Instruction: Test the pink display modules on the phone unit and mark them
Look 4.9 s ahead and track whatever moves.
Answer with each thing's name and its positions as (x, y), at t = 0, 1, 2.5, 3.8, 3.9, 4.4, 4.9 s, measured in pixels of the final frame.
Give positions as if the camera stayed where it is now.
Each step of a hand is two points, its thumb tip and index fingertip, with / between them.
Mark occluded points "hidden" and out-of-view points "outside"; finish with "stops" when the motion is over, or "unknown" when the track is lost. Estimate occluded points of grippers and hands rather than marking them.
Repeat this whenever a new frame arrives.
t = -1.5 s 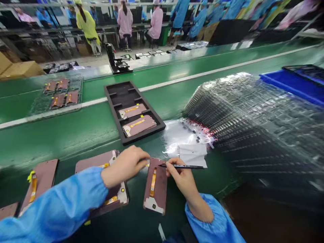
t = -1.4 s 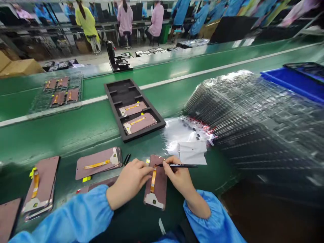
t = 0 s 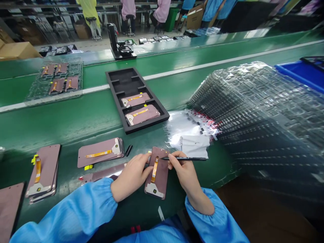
black marker pen: (185, 159) (202, 162) (200, 139) (201, 139) (203, 140) (199, 163) (189, 183)
pink display module: (157, 172) (151, 168) (129, 91) (135, 99) stops
pink display module: hidden (157, 180) (157, 180) (142, 119) (144, 115) (152, 187) (157, 192)
left hand: (152, 167)/(154, 155) (147, 163)/(148, 161) (124, 84)/(123, 89) (144, 119)/(143, 113) (147, 116)/(145, 110) (153, 180)/(150, 170) (157, 185)/(155, 182)
right hand: (170, 155)/(169, 161) (189, 156)/(187, 163) (193, 135)/(182, 141) (195, 135)/(185, 140) (199, 135)/(188, 141) (183, 156)/(179, 159) (172, 174)/(171, 179)

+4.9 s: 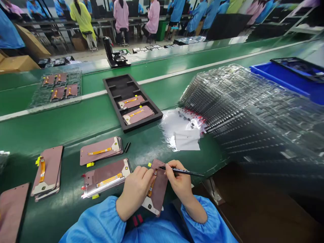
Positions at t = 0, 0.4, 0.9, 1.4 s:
black marker pen: (182, 171) (178, 176) (175, 176) (184, 175)
right hand: (167, 165)/(167, 170) (165, 171)/(165, 176) (163, 171)/(162, 175) (169, 170)/(168, 174)

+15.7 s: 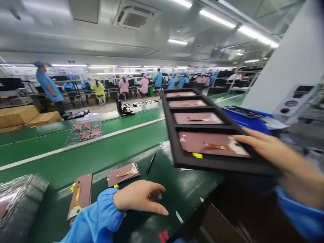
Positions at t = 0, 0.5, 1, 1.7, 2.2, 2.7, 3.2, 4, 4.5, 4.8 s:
black foam tray: hidden (135, 136) (137, 139) (136, 142) (135, 142) (138, 141) stops
pink display module: hidden (129, 120) (128, 122) (130, 127) (130, 129) (131, 124) (134, 132) stops
pink display module: hidden (133, 131) (134, 134) (133, 136) (133, 136) (133, 136) (133, 136) (135, 137) (135, 138) (134, 132)
pink display module: hidden (137, 141) (138, 144) (139, 148) stops
left hand: (169, 218)/(168, 193) (123, 160)/(120, 150) (131, 159)/(132, 156) (136, 163)/(136, 165) (135, 162)/(135, 163) (135, 165)/(136, 165) (134, 162)/(135, 164) (135, 163)/(135, 162) (133, 163)/(134, 161) (134, 163)/(134, 160)

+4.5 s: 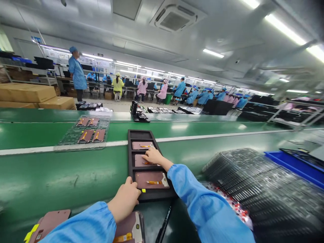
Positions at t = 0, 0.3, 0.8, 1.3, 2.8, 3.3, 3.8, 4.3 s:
black marker pen: (165, 224) (165, 224) (165, 224) (165, 224) hidden (209, 207) (217, 217) (251, 228)
black pen cap: (160, 236) (160, 236) (160, 236) (160, 236) hidden (204, 195) (202, 218) (194, 228)
pink display module: (147, 161) (149, 155) (149, 185) (149, 184) outside outside outside outside
left hand: (135, 203)/(137, 199) (137, 205)/(139, 197) (128, 213)/(130, 201) (134, 220)/(136, 205) outside outside (187, 232)/(182, 204) (191, 234)/(188, 242)
right hand: (143, 156)/(144, 153) (148, 155)/(148, 151) (148, 187)/(145, 172) (153, 189)/(143, 181) (173, 225)/(167, 225) (209, 216)/(203, 201) (220, 217)/(206, 211) (237, 209)/(227, 217)

